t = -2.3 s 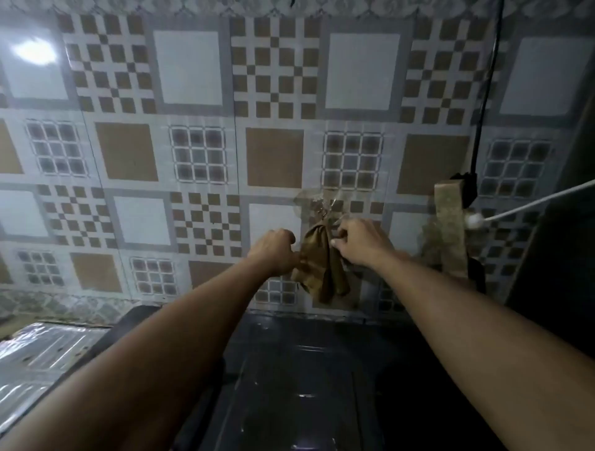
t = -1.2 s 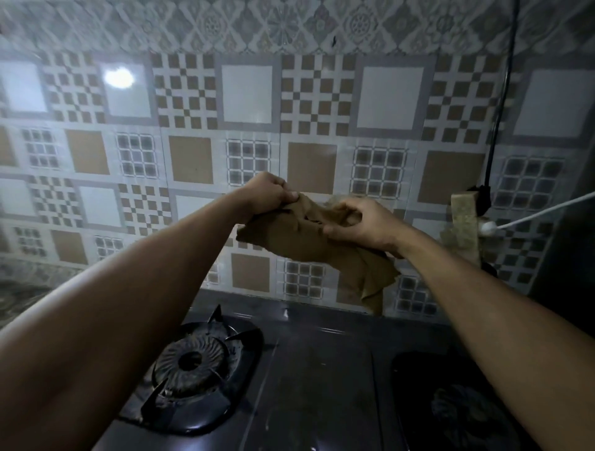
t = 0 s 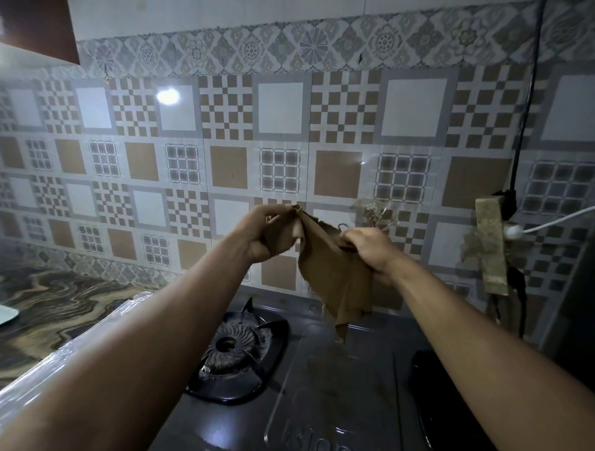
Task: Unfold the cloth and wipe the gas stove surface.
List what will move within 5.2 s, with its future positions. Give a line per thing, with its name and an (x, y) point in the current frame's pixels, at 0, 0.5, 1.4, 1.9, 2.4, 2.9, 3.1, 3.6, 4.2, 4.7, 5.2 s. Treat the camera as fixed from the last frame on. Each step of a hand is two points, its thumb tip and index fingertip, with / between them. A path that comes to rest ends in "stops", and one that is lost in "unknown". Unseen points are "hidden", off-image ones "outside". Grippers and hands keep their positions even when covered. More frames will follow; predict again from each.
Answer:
brown cleaning cloth: (330, 265) (329, 280) (320, 268) (308, 281) (320, 281) (289, 307) (268, 303) (220, 297) (221, 300) (254, 295) (302, 332)
left hand: (296, 213)/(296, 218) (300, 261)/(301, 263) (281, 237)/(282, 242) (308, 255)/(304, 260) (264, 267)/(265, 279) (213, 313)/(196, 301) (212, 307)/(193, 290) (213, 310)/(185, 290) (213, 310)/(176, 294) (214, 309)/(175, 296) (216, 305)/(200, 278)
right hand: (338, 234)/(332, 244) (368, 223)/(361, 232) (354, 226)/(353, 235) (335, 250)/(313, 262) (339, 247)/(313, 265) (282, 304)/(289, 289) (259, 297)/(264, 285) (208, 299)/(206, 283) (203, 305)/(204, 286) (240, 294)/(249, 280) (294, 336)/(290, 314)

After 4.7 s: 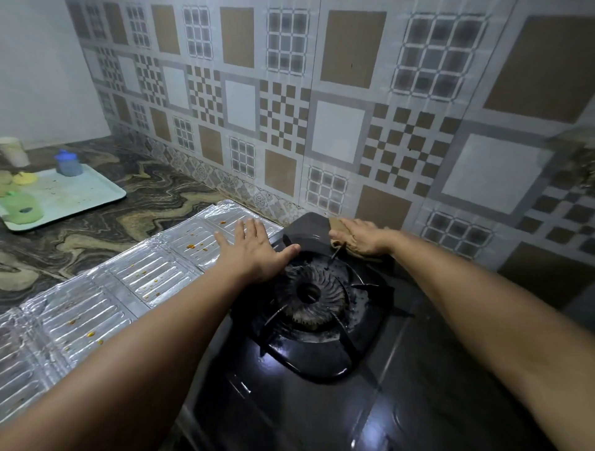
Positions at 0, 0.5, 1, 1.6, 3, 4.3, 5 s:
brown cleaning cloth: (346, 237) (410, 308) (413, 288) (481, 325) outside outside outside
left hand: (298, 245)/(257, 217) (303, 241)/(288, 203) (396, 275)/(371, 249) (396, 274)/(371, 244) outside outside outside
right hand: (330, 233)/(342, 217) (400, 313)/(396, 278) (408, 285)/(408, 263) (474, 304)/(477, 285) outside outside outside

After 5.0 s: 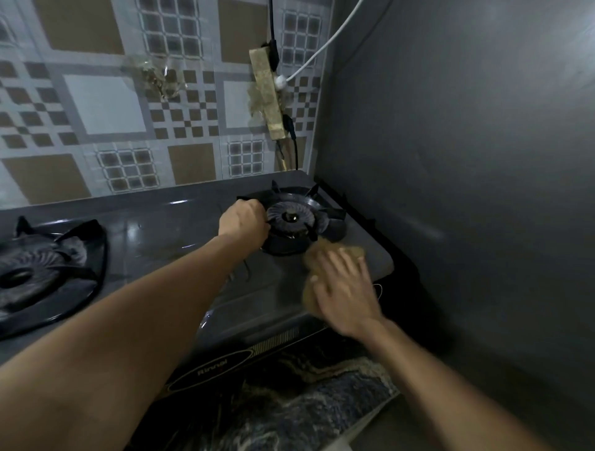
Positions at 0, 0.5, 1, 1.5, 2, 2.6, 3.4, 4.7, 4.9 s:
brown cleaning cloth: (325, 270) (277, 279) (207, 257) (169, 221) (188, 225) (181, 247) (243, 281) (355, 275) (378, 277)
left hand: (265, 221)/(258, 219) (189, 210)/(183, 213) (108, 216)/(88, 208) (98, 225)/(84, 214) (95, 227)/(84, 216) (90, 227)/(83, 217) (96, 231)/(84, 216) (263, 289)/(248, 264) (261, 289)/(248, 263)
right hand: (315, 276)/(317, 253) (268, 290)/(274, 263) (192, 254)/(211, 227) (149, 220)/(160, 199) (165, 222)/(181, 201) (163, 254)/(172, 226) (227, 286)/(241, 250) (346, 261)/(354, 239) (386, 258)/(387, 242)

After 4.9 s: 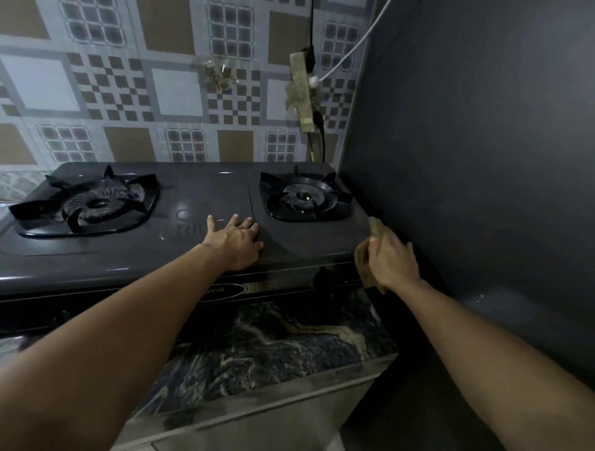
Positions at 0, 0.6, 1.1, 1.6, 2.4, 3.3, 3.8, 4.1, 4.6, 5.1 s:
brown cleaning cloth: (369, 256) (303, 241) (169, 258) outside (49, 272) (325, 234) (363, 249) (378, 293) (284, 247) (186, 268)
left hand: (261, 240)/(257, 222) (241, 235)/(234, 223) (11, 245)/outside outside outside (236, 245)/(231, 236) (244, 253)/(228, 235) (244, 254)/(227, 237) (255, 255)/(253, 254) (159, 235)/(167, 237)
right hand: (376, 237)/(384, 226) (294, 244)/(294, 223) (155, 272)/(151, 236) outside (56, 300)/(14, 263) (319, 238)/(313, 224) (366, 233)/(377, 225) (363, 267)/(365, 265) (295, 212)/(280, 224) (189, 246)/(203, 241)

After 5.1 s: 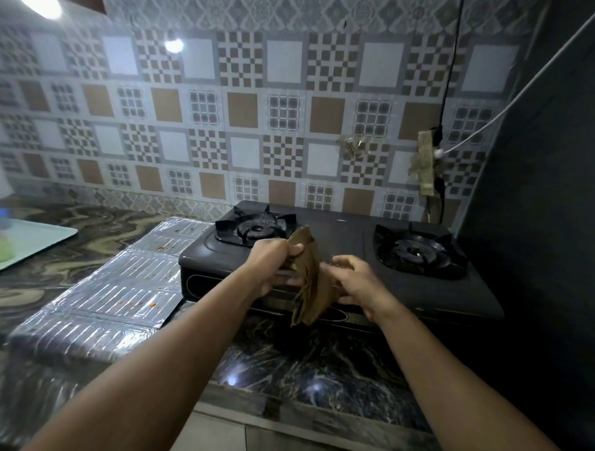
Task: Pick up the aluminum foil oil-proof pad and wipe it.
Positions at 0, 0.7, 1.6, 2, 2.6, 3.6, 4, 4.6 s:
brown cleaning cloth: (311, 278) (213, 282) (89, 337) (88, 349) (88, 332) (18, 423) (42, 362) outside
aluminum foil oil-proof pad: (112, 293) (112, 293) (118, 301) (112, 307) (110, 298) (88, 318) stops
left hand: (301, 250)/(305, 252) (173, 267)/(177, 274) (48, 438)/(42, 444) (3, 447)/(34, 427) outside/(32, 407) outside/(22, 409) outside outside
right hand: (317, 262)/(325, 263) (221, 266)/(211, 272) (103, 336)/(103, 338) (104, 351)/(89, 343) (105, 321)/(88, 324) (51, 412)/(11, 411) (57, 365)/(29, 360) outside

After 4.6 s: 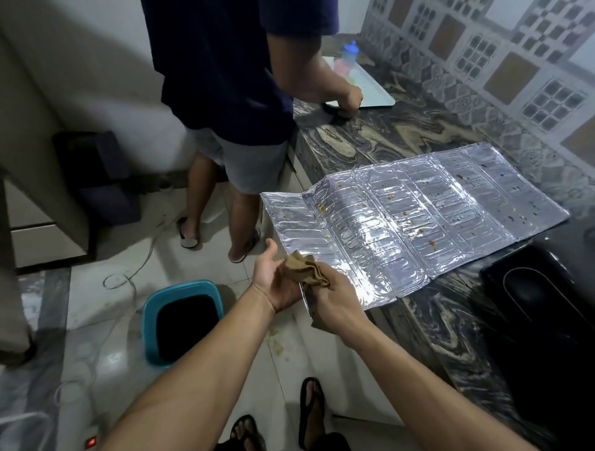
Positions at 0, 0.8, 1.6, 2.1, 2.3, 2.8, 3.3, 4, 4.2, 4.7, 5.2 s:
brown cleaning cloth: (308, 274) (370, 210) (314, 219) (313, 297) (320, 319) (356, 273) (371, 190) (355, 163) (323, 172) (354, 179) (315, 193)
aluminum foil oil-proof pad: (404, 221) (410, 220) (412, 220) (410, 224) (409, 225) (412, 223) (416, 221) (405, 214) (399, 211) (417, 215) (416, 223)
left hand: (274, 236)/(314, 256) (276, 223)/(300, 228) (274, 225)/(308, 235) (272, 224)/(315, 236) (265, 222)/(316, 237) (268, 217)/(305, 227) (283, 204)/(297, 208) (271, 192)/(294, 198) (267, 194)/(290, 200) (276, 194)/(299, 204) (275, 205)/(293, 208)
right hand: (312, 285)/(295, 272) (370, 212)/(364, 210) (318, 227)/(305, 219) (346, 303)/(306, 287) (350, 325)/(310, 313) (367, 273)/(358, 273) (374, 187)/(373, 192) (360, 170)/(351, 163) (327, 177)/(318, 174) (365, 184)/(360, 176) (323, 195)/(312, 187)

